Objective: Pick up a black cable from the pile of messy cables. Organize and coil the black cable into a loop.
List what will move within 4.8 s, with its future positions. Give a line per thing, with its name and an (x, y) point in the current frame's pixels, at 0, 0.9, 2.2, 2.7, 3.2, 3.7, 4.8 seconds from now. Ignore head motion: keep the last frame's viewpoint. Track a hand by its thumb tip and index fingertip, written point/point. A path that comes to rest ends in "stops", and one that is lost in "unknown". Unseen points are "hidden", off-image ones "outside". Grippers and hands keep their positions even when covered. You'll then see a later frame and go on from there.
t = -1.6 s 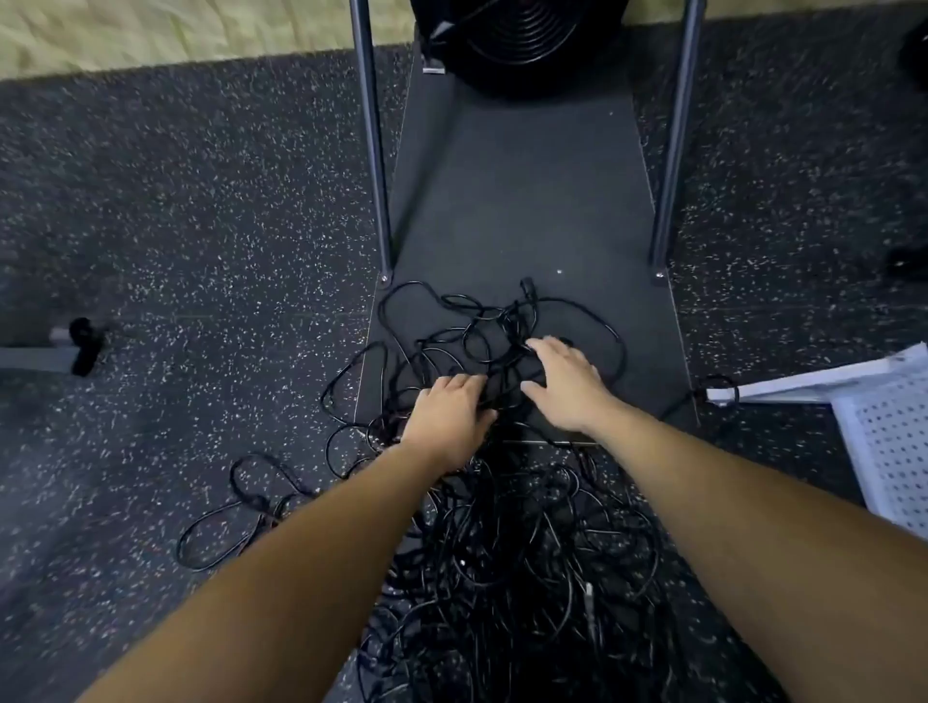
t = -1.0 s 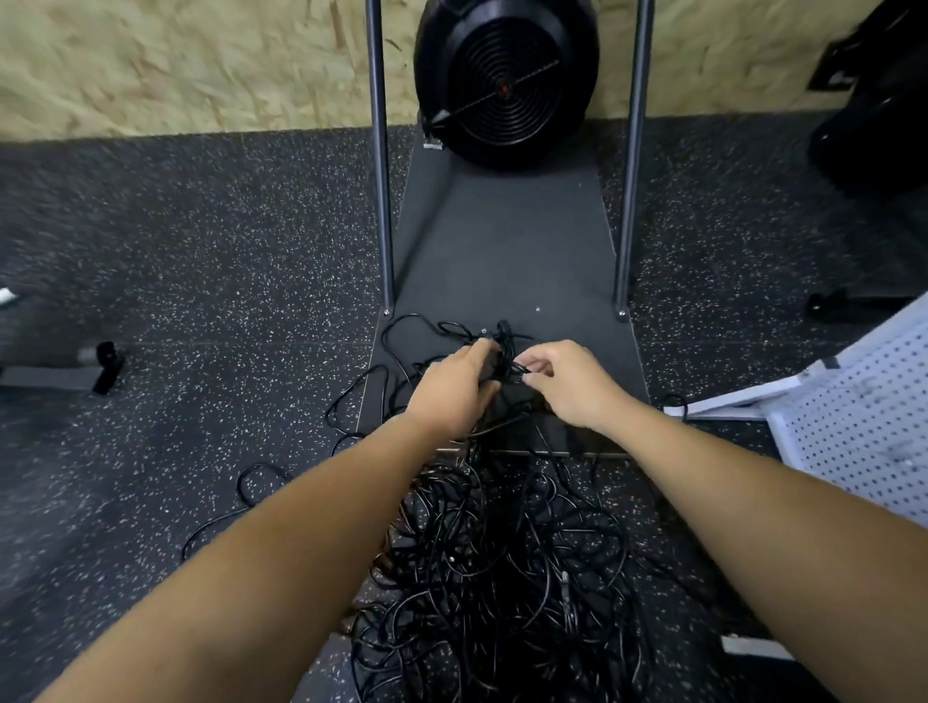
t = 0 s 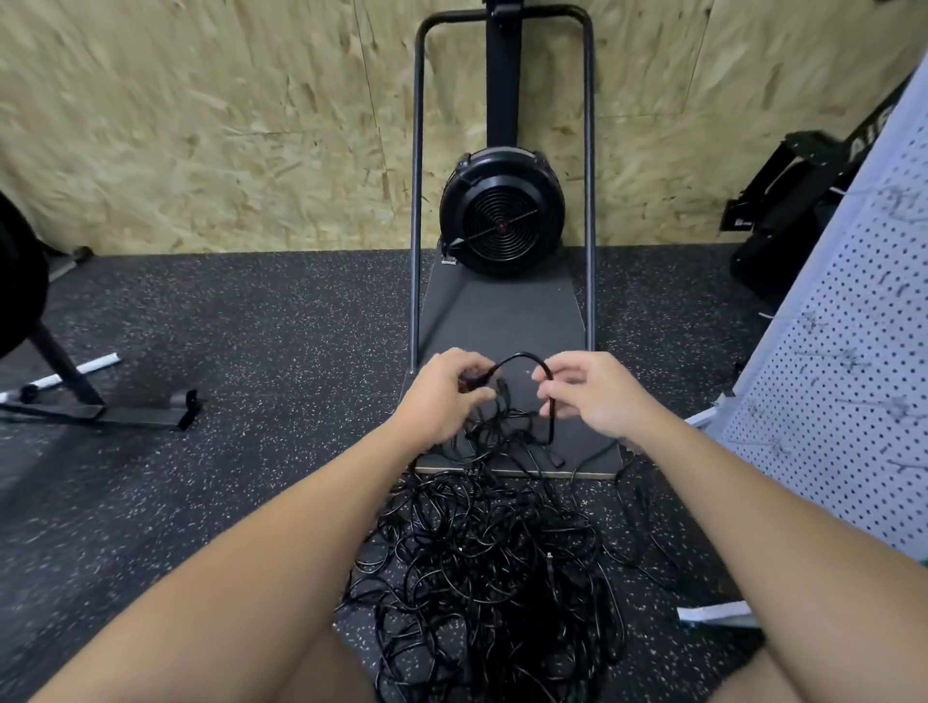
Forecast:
black power cable: (522, 355) (524, 377) (551, 374) (526, 387) (518, 391) (532, 381) (531, 366)
left hand: (492, 395)/(496, 380) (523, 420)/(523, 429) (491, 451)/(513, 444) (504, 409)/(510, 405) (504, 418)/(523, 397) (519, 383)/(513, 407) (509, 375)/(506, 382)
right hand: (547, 391)/(539, 386) (549, 348)/(538, 358) (599, 319)/(589, 313) (544, 372)/(542, 363) (531, 395)/(534, 392) (549, 363)/(550, 372) (550, 356)/(553, 364)

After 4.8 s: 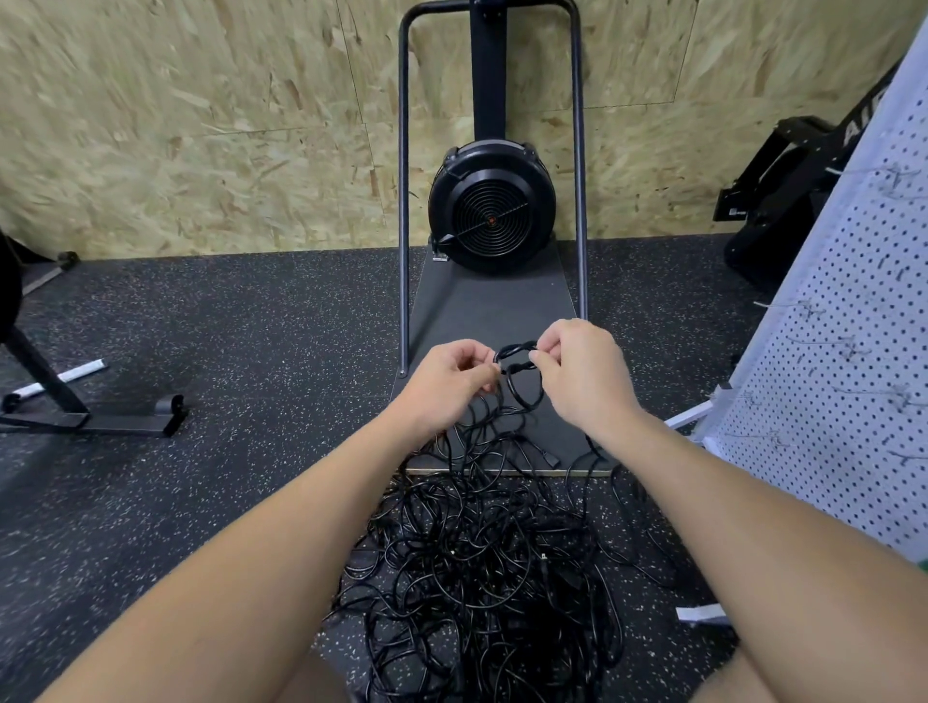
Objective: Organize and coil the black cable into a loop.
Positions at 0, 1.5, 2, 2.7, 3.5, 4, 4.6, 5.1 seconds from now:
black power cable: (516, 362) (515, 369) (515, 369) (512, 381) (511, 387) (522, 388) (522, 389) (522, 373)
left hand: (493, 372)/(491, 380) (498, 372)/(495, 371) (482, 369)/(485, 368) (487, 364)/(490, 360) (475, 353)/(492, 350) (509, 391)/(502, 394) (506, 356)/(503, 381) (492, 368)/(491, 379)
right hand: (536, 352)/(539, 360) (526, 357)/(531, 369) (535, 355)/(543, 369) (521, 354)/(516, 381) (513, 376)/(519, 385) (525, 372)/(523, 385) (538, 368)/(545, 389) (549, 347)/(539, 351)

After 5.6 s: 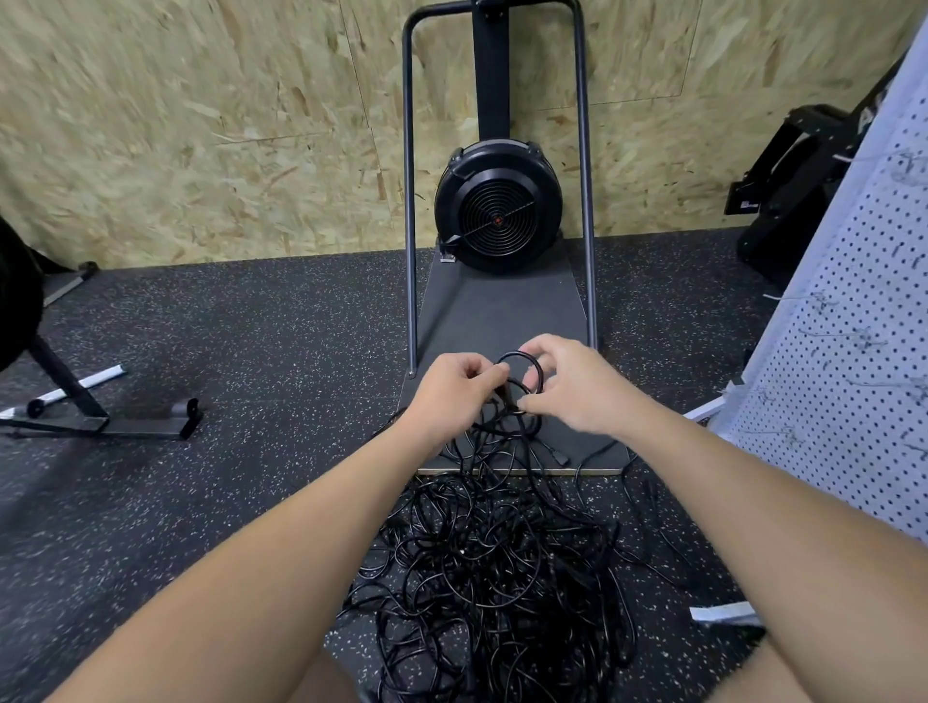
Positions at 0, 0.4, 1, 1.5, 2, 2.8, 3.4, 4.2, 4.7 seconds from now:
black power cable: (518, 386) (510, 384) (496, 409) (501, 403) (508, 386) (510, 363) (512, 389) (507, 346) (505, 339)
left hand: (503, 365)/(493, 393) (470, 380)/(485, 390) (485, 398)/(486, 421) (471, 409)/(480, 430) (473, 387)/(468, 417) (470, 379)/(481, 404) (498, 379)/(493, 410) (498, 381)/(518, 390) (455, 331)/(441, 361)
right hand: (518, 404)/(519, 356) (556, 396)/(547, 390) (498, 430)/(506, 411) (529, 384)/(524, 398) (541, 378)/(517, 370) (550, 356)/(550, 364) (515, 390)/(506, 372) (547, 283)/(547, 296) (567, 349)/(551, 298)

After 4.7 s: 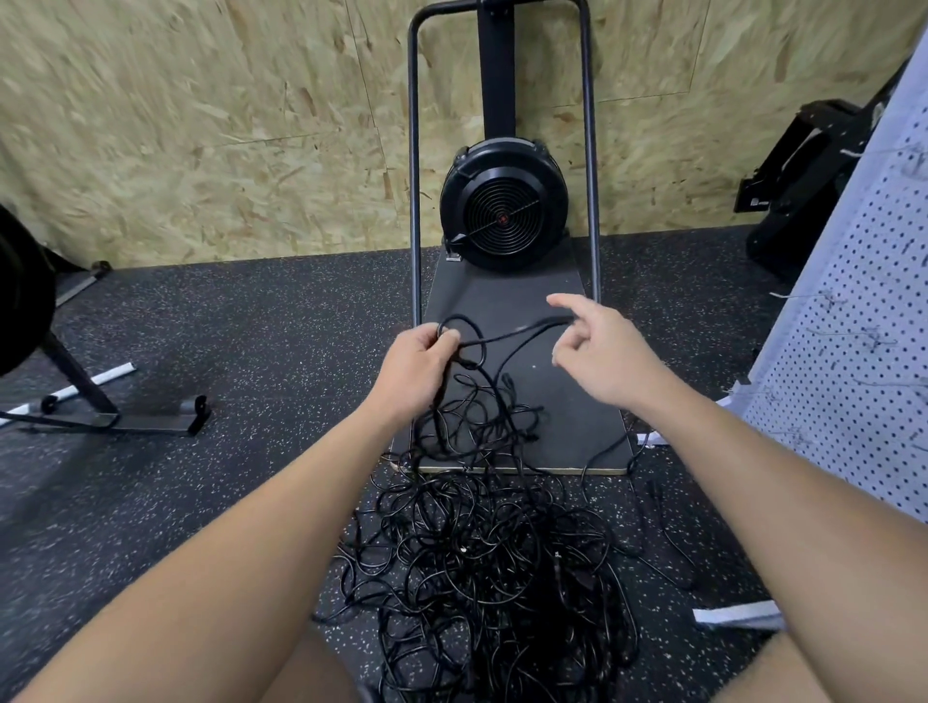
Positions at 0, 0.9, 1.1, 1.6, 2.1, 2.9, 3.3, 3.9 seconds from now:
black power cable: (505, 336) (505, 382) (499, 346) (516, 375) (508, 399) (510, 410) (507, 376) (510, 376)
left hand: (454, 328)/(441, 359) (491, 370)/(497, 392) (467, 371)/(472, 395) (467, 370)/(466, 400) (466, 379)/(472, 406) (446, 359)/(457, 386) (486, 361)/(500, 378) (471, 350)/(455, 365)
right hand: (566, 347)/(550, 296) (520, 378)/(526, 382) (536, 344)/(540, 353) (560, 348)/(558, 311) (524, 397)/(543, 402) (552, 450)/(559, 441) (519, 380)/(518, 387) (546, 356)/(576, 376)

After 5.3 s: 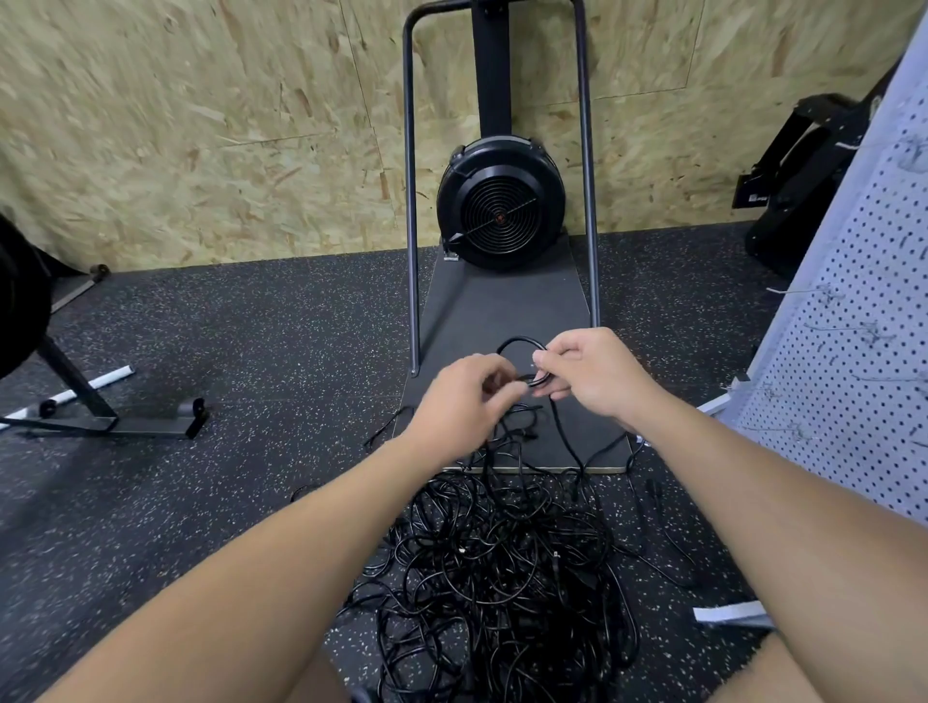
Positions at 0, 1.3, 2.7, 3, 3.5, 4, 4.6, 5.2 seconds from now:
black power cable: (531, 377) (527, 398) (523, 349) (489, 338) (524, 334) (509, 336) (531, 382) (536, 362)
left hand: (522, 384)/(512, 387) (420, 388)/(431, 375) (466, 380)/(494, 363) (503, 392)/(512, 392) (480, 355)/(494, 362) (493, 389)/(480, 404) (510, 376)/(501, 403) (496, 402)/(501, 408)
right hand: (537, 357)/(541, 374) (588, 369)/(591, 393) (554, 309)/(540, 322) (530, 319)/(517, 335) (541, 362)/(542, 330) (552, 322)/(539, 345) (512, 399)/(496, 368) (540, 387)/(526, 331)

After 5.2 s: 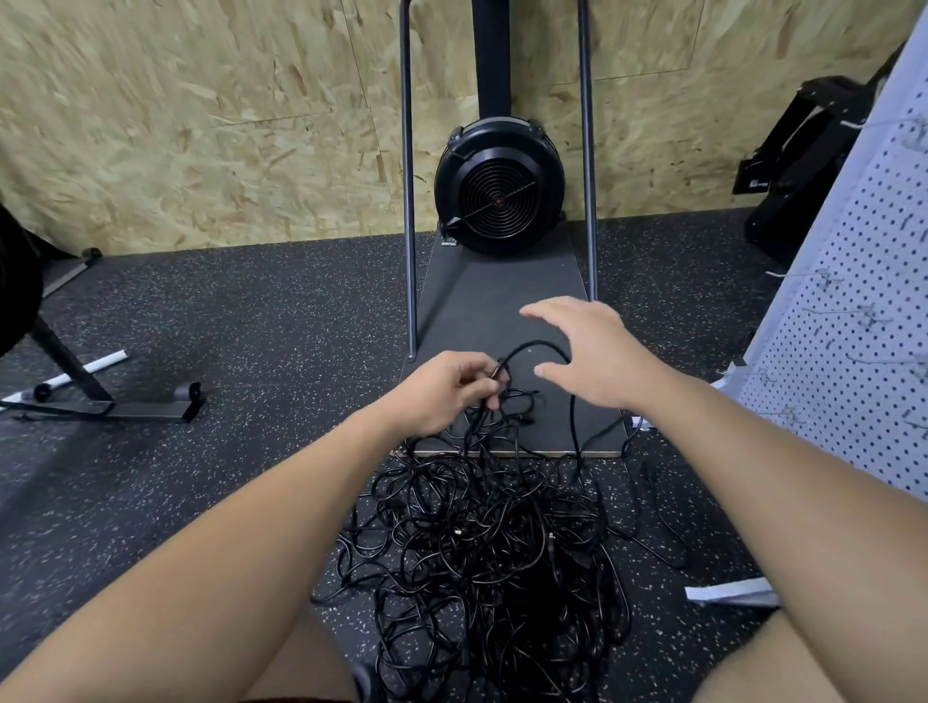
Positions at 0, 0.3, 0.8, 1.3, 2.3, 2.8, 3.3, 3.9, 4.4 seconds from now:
black power cable: (534, 344) (514, 375) (527, 329) (540, 373) (549, 360) (513, 382) (507, 395) (541, 346) (519, 375)
left hand: (493, 383)/(498, 389) (506, 369)/(504, 387) (469, 365)/(469, 376) (504, 350)/(508, 349) (523, 372)/(535, 404) (473, 330)/(481, 343) (498, 360)/(484, 382) (511, 337)/(505, 376) (509, 319)/(509, 340)
right hand: (537, 367)/(524, 312) (511, 383)/(514, 384) (570, 317)/(566, 332) (576, 393)/(594, 410) (530, 368)/(530, 361) (535, 407)/(540, 427) (494, 417)/(493, 418) (560, 373)/(568, 363) (520, 397)/(542, 416)

